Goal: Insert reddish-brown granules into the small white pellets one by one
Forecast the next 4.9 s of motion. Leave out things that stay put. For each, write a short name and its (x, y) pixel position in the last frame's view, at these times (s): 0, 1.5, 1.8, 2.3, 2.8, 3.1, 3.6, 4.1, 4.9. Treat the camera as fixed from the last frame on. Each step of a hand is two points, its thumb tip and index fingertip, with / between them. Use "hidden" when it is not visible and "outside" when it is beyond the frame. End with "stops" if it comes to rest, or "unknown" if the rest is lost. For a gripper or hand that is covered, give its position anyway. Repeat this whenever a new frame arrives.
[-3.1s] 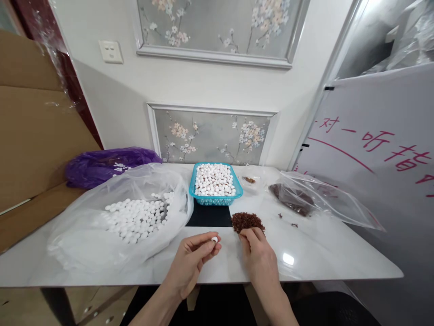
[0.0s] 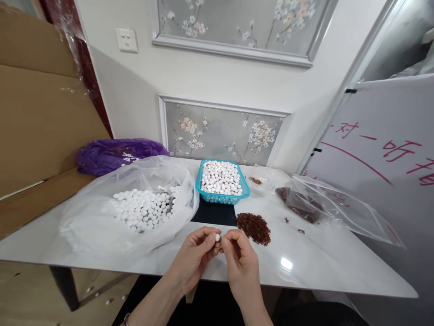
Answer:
small white pellet: (218, 237) (218, 237) (215, 236) (220, 240) (219, 238) (218, 237) (217, 236) (217, 238) (223, 251)
left hand: (217, 235)/(220, 236) (219, 239)/(221, 236) (216, 233)/(220, 234) (219, 237)/(217, 228) (222, 239)/(220, 233) (223, 241)/(222, 234) (215, 233)/(218, 232) (220, 240)/(219, 235) (220, 252)/(225, 245)
right hand: (226, 240)/(223, 248) (223, 238)/(223, 243) (220, 234)/(221, 236) (223, 242)/(210, 240) (224, 242)/(212, 241) (223, 244)/(213, 240) (249, 241)/(242, 234) (264, 241)/(256, 237) (258, 236)/(253, 234)

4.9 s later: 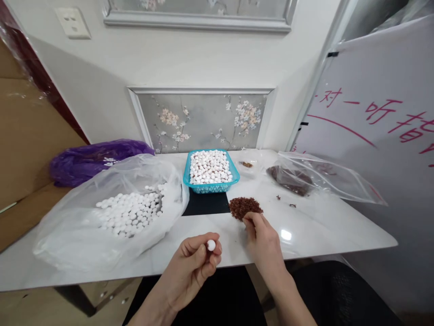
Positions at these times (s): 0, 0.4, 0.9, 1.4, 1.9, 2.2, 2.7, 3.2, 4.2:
small white pellet: (211, 244) (219, 239) (218, 241) (218, 243) (220, 243) (220, 240) (220, 236) (219, 229) hidden
left hand: (208, 247)/(214, 238) (217, 241)/(218, 235) (219, 243)/(217, 224) (223, 245)/(218, 230) (221, 244)/(218, 230) (221, 244)/(217, 232) (217, 236)/(215, 228) (220, 231)/(218, 226) (138, 211)/(138, 209)
right hand: (249, 221)/(244, 220) (233, 249)/(223, 237) (230, 249)/(214, 236) (230, 251)/(212, 242) (231, 247)/(215, 239) (230, 247)/(212, 241) (243, 233)/(240, 227) (232, 225)/(228, 226) (227, 242)/(226, 240)

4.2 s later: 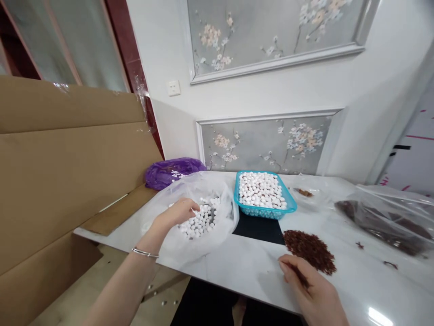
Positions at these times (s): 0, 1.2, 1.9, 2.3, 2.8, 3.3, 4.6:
small white pellet: hidden (265, 248) (264, 251) (264, 252) (264, 251) (271, 262) (267, 254)
left hand: (201, 212)/(200, 211) (264, 248)/(268, 246) (264, 248)/(268, 250) (265, 252)/(268, 251) (263, 248)/(262, 239) (272, 260)/(264, 241) (267, 258)/(264, 239)
right hand: (285, 270)/(282, 268) (279, 255)/(278, 262) (274, 254)/(272, 263) (270, 253)/(270, 263) (271, 258)/(262, 242) (274, 266)/(261, 259) (307, 268)/(295, 259)

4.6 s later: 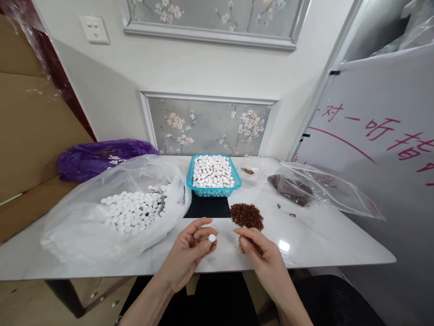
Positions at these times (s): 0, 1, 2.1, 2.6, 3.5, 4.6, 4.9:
small white pellet: hidden hidden (211, 230) (212, 231) (212, 234) (213, 236) (215, 238)
reddish-brown granule: hidden hidden (231, 230) (216, 234) (216, 238) hidden hidden
right hand: (244, 240)/(236, 235) (242, 226)/(238, 227) (236, 228)/(234, 228) (219, 236)/(217, 230) (219, 236)/(217, 242) (216, 235)/(217, 233) (219, 240)/(208, 234)

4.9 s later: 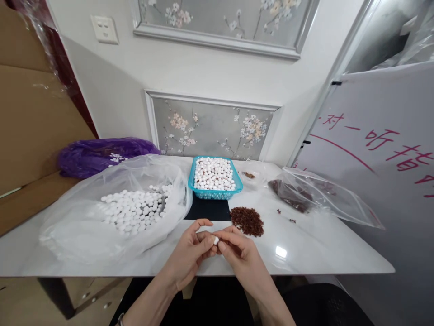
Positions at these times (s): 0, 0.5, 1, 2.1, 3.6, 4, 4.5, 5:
left hand: (215, 236)/(212, 227) (220, 238)/(214, 225) (221, 240)/(218, 231) (219, 250)/(218, 241) unknown
right hand: (220, 243)/(209, 235) (224, 242)/(210, 241) (226, 243)/(211, 241) (226, 246)/(218, 238) (219, 258)/(212, 255) (221, 256)/(213, 254) (255, 236)/(250, 232) (263, 230)/(260, 235)

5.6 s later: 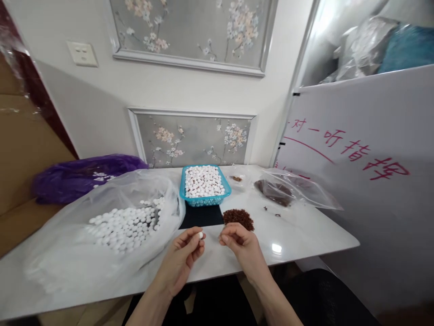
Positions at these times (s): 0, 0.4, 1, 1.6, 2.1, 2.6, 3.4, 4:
small white pellet: (201, 235) (200, 239) (202, 240) (202, 240) (202, 242) (203, 242) (208, 250) (206, 246)
reddish-brown granule: (219, 238) (210, 239) (205, 242) (205, 243) (204, 245) hidden hidden (206, 249)
left hand: (201, 238)/(201, 231) (200, 238)/(202, 235) (200, 239)/(203, 240) (200, 240)/(203, 239) (200, 240)/(202, 243) (202, 241)/(204, 244) (208, 248)/(202, 240) (204, 241)/(202, 238)
right hand: (223, 235)/(222, 238) (212, 237)/(212, 237) (209, 240)/(210, 246) (209, 241)/(210, 248) (208, 243)/(209, 251) (206, 241)/(208, 240) (210, 252)/(201, 248) (208, 252)/(199, 251)

